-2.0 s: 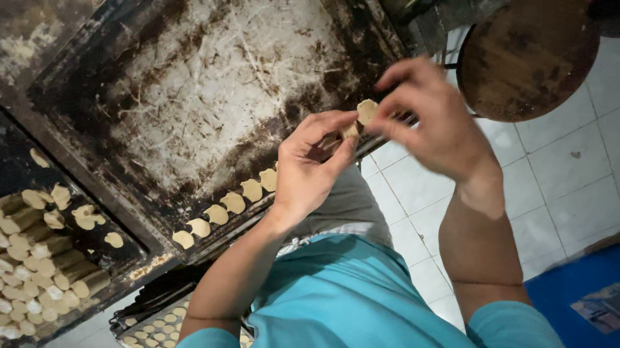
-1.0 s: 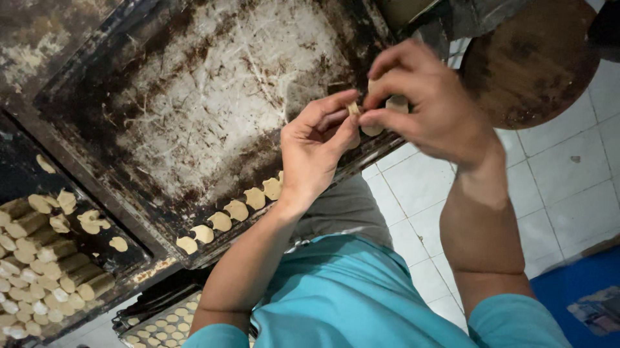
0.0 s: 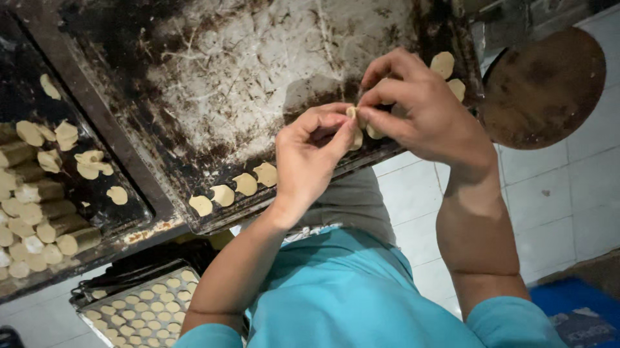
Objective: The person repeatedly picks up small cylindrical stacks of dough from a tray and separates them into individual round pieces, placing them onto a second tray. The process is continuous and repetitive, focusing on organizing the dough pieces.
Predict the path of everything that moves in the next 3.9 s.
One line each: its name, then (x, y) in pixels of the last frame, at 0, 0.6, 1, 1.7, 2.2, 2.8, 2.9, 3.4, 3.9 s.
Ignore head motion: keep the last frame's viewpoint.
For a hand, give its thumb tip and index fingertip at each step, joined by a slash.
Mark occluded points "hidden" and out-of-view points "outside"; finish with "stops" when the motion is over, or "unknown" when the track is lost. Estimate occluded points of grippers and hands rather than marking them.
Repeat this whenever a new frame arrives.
cylindrical stack of dough slices: hidden hidden hidden (272, 152) (252, 163) (231, 172) (229, 175) (197, 192) (173, 203)
left hand: (352, 122)/(352, 116) (62, 128)/(36, 116) outside (286, 160)/(279, 133) (264, 170)/(256, 144) (242, 178)/(232, 156) (242, 181)/(231, 160) (211, 197)/(195, 174) (187, 210)/(169, 188)
right hand: (364, 118)/(369, 108) (364, 93)/(370, 82) (379, 97)/(388, 80) (302, 149)/(305, 143) (275, 161)/(282, 151) (244, 172)/(247, 163) (244, 178)/(248, 168) (227, 163)/(232, 151) (201, 175)/(205, 162)

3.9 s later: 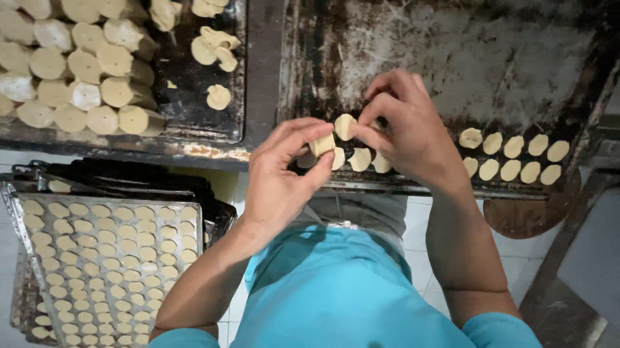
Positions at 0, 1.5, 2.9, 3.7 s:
cylindrical stack of dough slices: (322, 144) (332, 108) (429, 116) (478, 116)
left hand: (331, 158)/(330, 127) (338, 122)/(341, 95) (427, 132)/(418, 126) (470, 129)/(467, 127)
right hand: (350, 130)/(365, 121) (351, 118)/(363, 104) (441, 130)/(448, 117) (491, 131)/(494, 123)

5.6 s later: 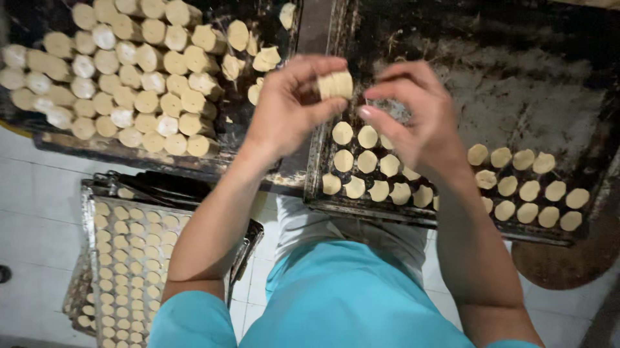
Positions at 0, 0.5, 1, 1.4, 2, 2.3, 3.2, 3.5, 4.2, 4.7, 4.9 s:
cylindrical stack of dough slices: (335, 86) (323, 105) (340, 110) (361, 117) (394, 121) (417, 124) (468, 132) (486, 133) (536, 137) (561, 140) (572, 142)
left hand: (341, 98)/(341, 60) (333, 116)/(334, 91) (348, 123)/(351, 96) (366, 129)/(371, 104) (401, 133)/(407, 110) (419, 138)/(428, 115) (469, 143)/(477, 123) (489, 147)/(496, 127) (533, 148)/(545, 129) (558, 153)/(569, 135) (569, 153)/(583, 135)
right hand: (368, 113)/(372, 100) (357, 117)/(363, 109) (364, 122)/(368, 115) (380, 127)/(386, 116) (416, 131)/(421, 124) (431, 136)/(444, 126) (485, 140)/(497, 133) (499, 142)/(508, 136) (547, 148)/(551, 146) (581, 151)/(587, 153) (596, 151)/(600, 153)

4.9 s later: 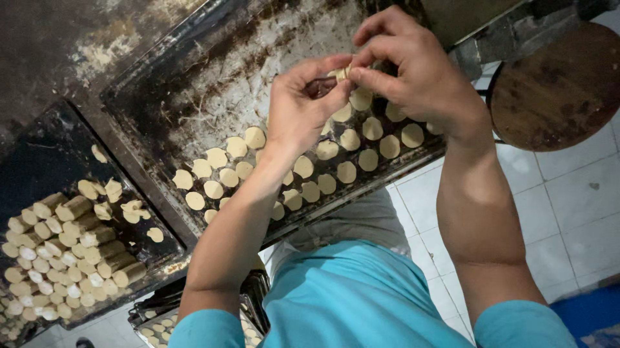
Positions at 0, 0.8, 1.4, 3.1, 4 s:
cylindrical stack of dough slices: (342, 74) (384, 68) (370, 99) hidden hidden
long stack of dough slices: hidden hidden hidden (42, 210) (265, 91)
left hand: (348, 86)/(347, 61) (385, 76)/(382, 41) (368, 113)/(366, 112) (76, 222)/(61, 211) (268, 107)/(264, 69)
right hand: (362, 68)/(374, 63) (399, 69)/(408, 60) (383, 107)/(390, 99) unknown

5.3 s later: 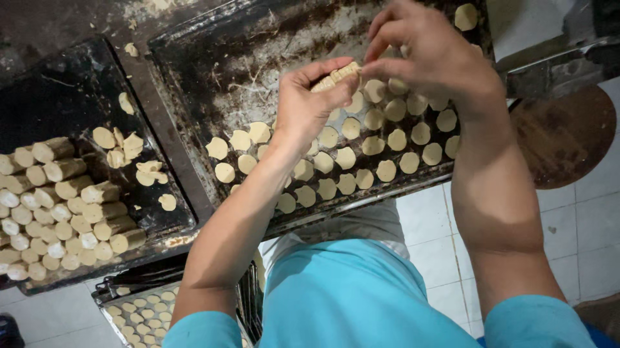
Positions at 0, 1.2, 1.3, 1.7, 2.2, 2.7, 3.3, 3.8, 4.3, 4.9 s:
long stack of dough slices: (336, 76) (282, 99) (285, 100) (275, 105) (256, 117) (232, 126) (207, 137) (188, 148) (166, 151) (148, 158)
left hand: (355, 83)/(352, 62) (303, 104)/(296, 76) (304, 106)/(298, 80) (297, 111)/(290, 87) (275, 120)/(269, 99) (252, 126)/(243, 104) (226, 135)/(214, 116) (205, 145)/(193, 126) (184, 148)/(168, 129) (165, 152)/(148, 133)
right hand: (367, 76)/(373, 62) (328, 79)/(331, 61) (322, 78)/(325, 61) (305, 102)/(309, 92) (284, 109)/(286, 96) (262, 121)/(265, 109) (239, 119)/(242, 106) (219, 127)/(222, 113) (208, 124)/(210, 109) (198, 139)/(203, 124)

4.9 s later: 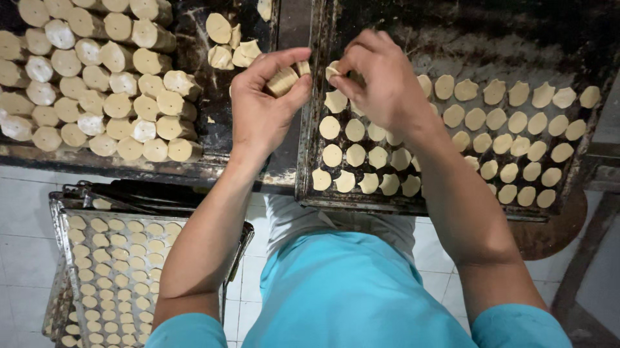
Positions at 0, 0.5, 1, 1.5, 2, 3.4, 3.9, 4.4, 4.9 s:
long stack of dough slices: (288, 77) (302, 53) (325, 62) (359, 62) (386, 62) (487, 58) (512, 63) (542, 63) (563, 65)
left hand: (308, 81)/(307, 53) (329, 51)/(318, 43) (352, 60)/(344, 60) (387, 61)/(379, 63) (414, 58)/(414, 56) (491, 72)/(501, 45) (515, 79)/(527, 52) (546, 78)/(560, 53) (567, 78)/(580, 57)
right hand: (333, 85)/(345, 72) (348, 47)/(361, 39) (376, 52)/(388, 49) (405, 56)/(415, 47) (431, 62)/(436, 59) (507, 67)/(517, 64) (527, 72)/(536, 71) (556, 74)/(560, 69) (576, 76)/(579, 72)

